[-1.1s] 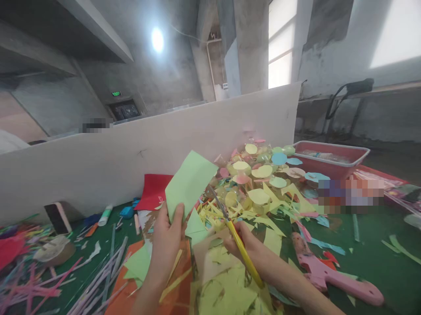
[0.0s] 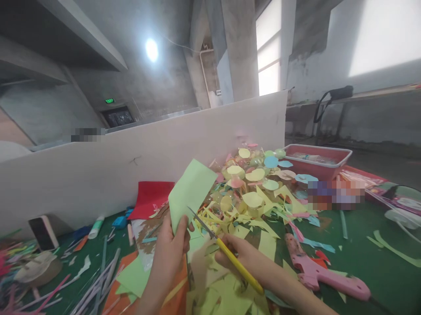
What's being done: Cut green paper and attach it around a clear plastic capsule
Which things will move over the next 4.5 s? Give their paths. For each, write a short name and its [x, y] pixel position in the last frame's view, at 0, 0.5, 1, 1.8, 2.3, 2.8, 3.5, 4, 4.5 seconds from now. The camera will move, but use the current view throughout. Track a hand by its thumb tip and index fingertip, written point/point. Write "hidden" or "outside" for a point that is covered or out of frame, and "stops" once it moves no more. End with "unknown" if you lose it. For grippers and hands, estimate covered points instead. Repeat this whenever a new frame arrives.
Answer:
scissors with yellow and red handles: [220, 242] [220, 242] [219, 244] [223, 245] [227, 236] [229, 235] [226, 246] [224, 251] [221, 258]
light green paper sheet: [191, 191] [198, 192] [197, 197] [212, 205] [224, 216] [238, 231] stops
left hand: [189, 213]/[186, 222] [195, 215]/[190, 228] [193, 215]/[190, 232] [208, 225]/[204, 240] [212, 229]/[207, 238] unknown
right hand: [212, 259]/[221, 257] [212, 258]/[221, 258] [210, 257]/[223, 262] [211, 262]/[215, 261] [215, 237]/[226, 259] [216, 234]/[229, 258] [214, 250]/[230, 269] [212, 260]/[231, 275] [209, 264]/[227, 275]

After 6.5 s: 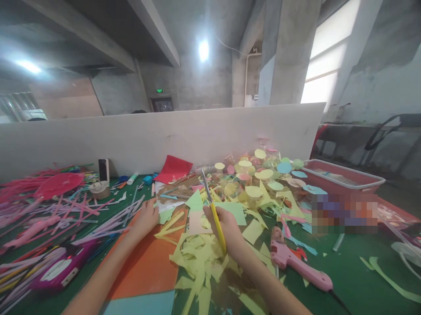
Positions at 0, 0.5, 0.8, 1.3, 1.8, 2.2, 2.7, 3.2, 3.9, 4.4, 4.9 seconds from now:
scissors with yellow and red handles: [213, 207] [207, 212] [202, 216] [227, 199] [215, 219] stops
light green paper sheet: [232, 212] [232, 212] [219, 201] [197, 183] [193, 167] [220, 182] [220, 184] stops
right hand: [203, 208]/[210, 223] [205, 213]/[212, 219] [204, 217]/[207, 220] [223, 202]/[222, 206] [221, 214]/[221, 209] [221, 201]/[219, 193] [227, 196]/[223, 202] [230, 193]/[227, 198] [230, 193]/[234, 188] [228, 193]/[228, 200] [228, 192]/[227, 199]

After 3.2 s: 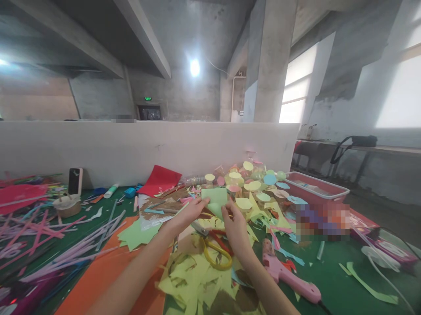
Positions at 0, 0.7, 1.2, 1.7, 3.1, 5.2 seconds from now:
scissors with yellow and red handles: [207, 237] [207, 237] [207, 237] [207, 237] [209, 234] [203, 227]
light green paper sheet: [214, 199] [214, 199] [214, 198] [213, 199] [183, 203] [181, 198]
left hand: [214, 197]/[215, 203] [217, 204]/[217, 202] [217, 205]/[215, 203] [218, 203]/[213, 201] [187, 208]/[183, 206] [183, 204]/[181, 205]
right hand: [223, 206]/[220, 212] [224, 206]/[226, 200] [222, 206]/[221, 214] [222, 205]/[220, 212] [216, 242]/[216, 237] [195, 240]/[206, 239]

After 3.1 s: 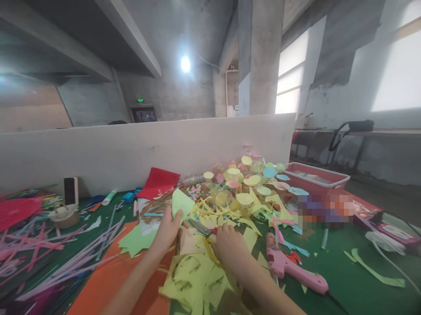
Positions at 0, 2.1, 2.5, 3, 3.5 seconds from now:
scissors with yellow and red handles: [210, 234] [203, 227] stops
right hand: [218, 241]/[219, 235] [197, 240]/[208, 238] [193, 237]/[207, 238] [193, 237]/[207, 238] [194, 233]/[207, 238]

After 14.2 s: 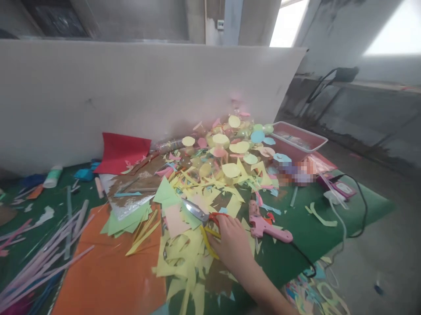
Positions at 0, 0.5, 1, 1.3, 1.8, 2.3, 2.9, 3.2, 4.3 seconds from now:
clear plastic capsule: [205, 171] [205, 171] [205, 171] [205, 171] [205, 171] [205, 171] [202, 166] [201, 167] [197, 249]
right hand: [213, 231]/[212, 223] [213, 232]/[212, 224] [214, 229]/[215, 222] [214, 226]/[215, 219] [215, 227]/[215, 216] [210, 210]/[207, 210] [195, 177]/[192, 176] [196, 173]/[195, 177] [203, 238]/[213, 256]

